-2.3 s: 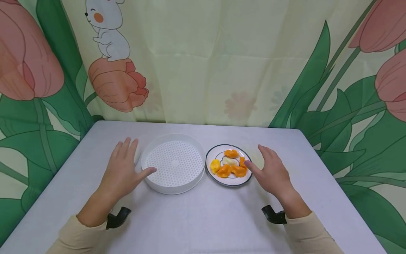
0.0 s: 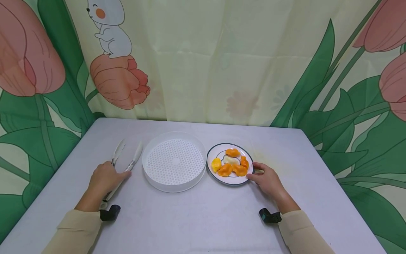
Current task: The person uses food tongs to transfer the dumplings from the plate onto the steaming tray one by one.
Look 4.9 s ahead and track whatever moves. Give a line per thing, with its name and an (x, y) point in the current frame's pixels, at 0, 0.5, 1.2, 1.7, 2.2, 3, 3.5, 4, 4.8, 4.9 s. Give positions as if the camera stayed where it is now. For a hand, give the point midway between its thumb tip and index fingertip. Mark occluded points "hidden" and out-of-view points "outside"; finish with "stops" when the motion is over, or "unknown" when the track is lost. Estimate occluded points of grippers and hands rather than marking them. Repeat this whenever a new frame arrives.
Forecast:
white and steel food tongs: (123, 168) (122, 156) (154, 155) (181, 162) (200, 174) (209, 176) (207, 175) (206, 174) (188, 158) (179, 155)
orange dumpling: (225, 169) (225, 169) (225, 169) (225, 169) (225, 169) (225, 169) (224, 170) (224, 170) (211, 149) (202, 145)
left hand: (121, 173) (119, 163) (150, 161) (179, 166) (196, 178) (204, 182) (202, 182) (202, 180) (182, 164) (176, 162)

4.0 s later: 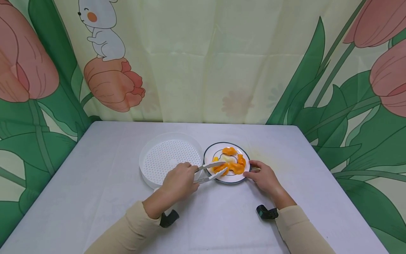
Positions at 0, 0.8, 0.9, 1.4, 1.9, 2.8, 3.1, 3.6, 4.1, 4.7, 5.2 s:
white and steel food tongs: (203, 174) (184, 158) (175, 156) (154, 153) (149, 154) (171, 162) (186, 170) (197, 170) (203, 169) stops
orange dumpling: (221, 169) (207, 148) (198, 144) (174, 142) (166, 144) (164, 147) stops
left hand: (199, 179) (179, 164) (173, 162) (150, 160) (143, 160) (167, 168) (182, 176) (193, 177) stops

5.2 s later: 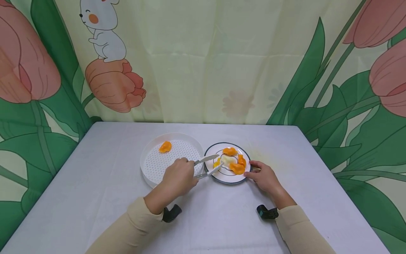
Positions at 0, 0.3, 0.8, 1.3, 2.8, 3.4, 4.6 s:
white and steel food tongs: (202, 168) (203, 166) (202, 163) (202, 166) (166, 154) (177, 154) (206, 157)
yellow dumpling: (217, 163) (217, 163) (217, 163) (215, 163) (195, 147) stops
left hand: (195, 177) (197, 174) (196, 171) (195, 173) (164, 158) (174, 159) (201, 159)

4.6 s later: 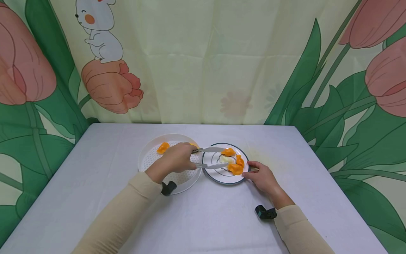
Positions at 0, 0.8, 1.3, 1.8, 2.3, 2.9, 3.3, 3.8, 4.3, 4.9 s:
white and steel food tongs: (204, 158) (205, 159) (203, 159) (191, 150) (170, 143) (154, 144) (153, 147) (154, 148) (155, 145) (170, 149)
white dumpling: (225, 159) (225, 160) (225, 161) (218, 149) (199, 138) (182, 135) (178, 140) (176, 143) stops
left hand: (199, 160) (200, 163) (198, 162) (187, 153) (166, 146) (149, 147) (147, 150) (148, 151) (150, 149) (167, 152)

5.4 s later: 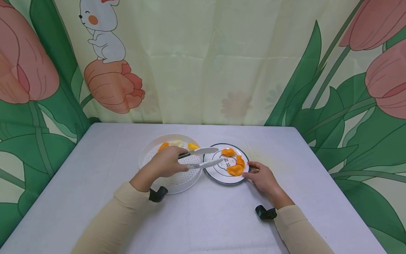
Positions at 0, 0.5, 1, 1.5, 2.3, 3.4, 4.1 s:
white and steel food tongs: (193, 159) (209, 164) (213, 169) (214, 169) (192, 155) (160, 152) (161, 155)
orange dumpling: (235, 170) (235, 170) (235, 170) (235, 170) (217, 151) (184, 144) (182, 148)
left hand: (190, 162) (204, 166) (209, 170) (209, 171) (188, 158) (154, 154) (155, 158)

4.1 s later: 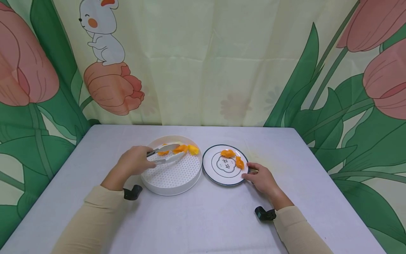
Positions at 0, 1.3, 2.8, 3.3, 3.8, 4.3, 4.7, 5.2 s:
white and steel food tongs: (160, 156) (179, 154) (217, 159) (216, 163) (201, 153) (178, 145) (158, 145) (145, 153)
orange dumpling: (240, 163) (240, 163) (240, 163) (239, 164) (226, 152) (205, 139) (186, 137) (170, 145)
left hand: (155, 159) (175, 157) (214, 160) (212, 162) (198, 156) (175, 147) (154, 148) (138, 156)

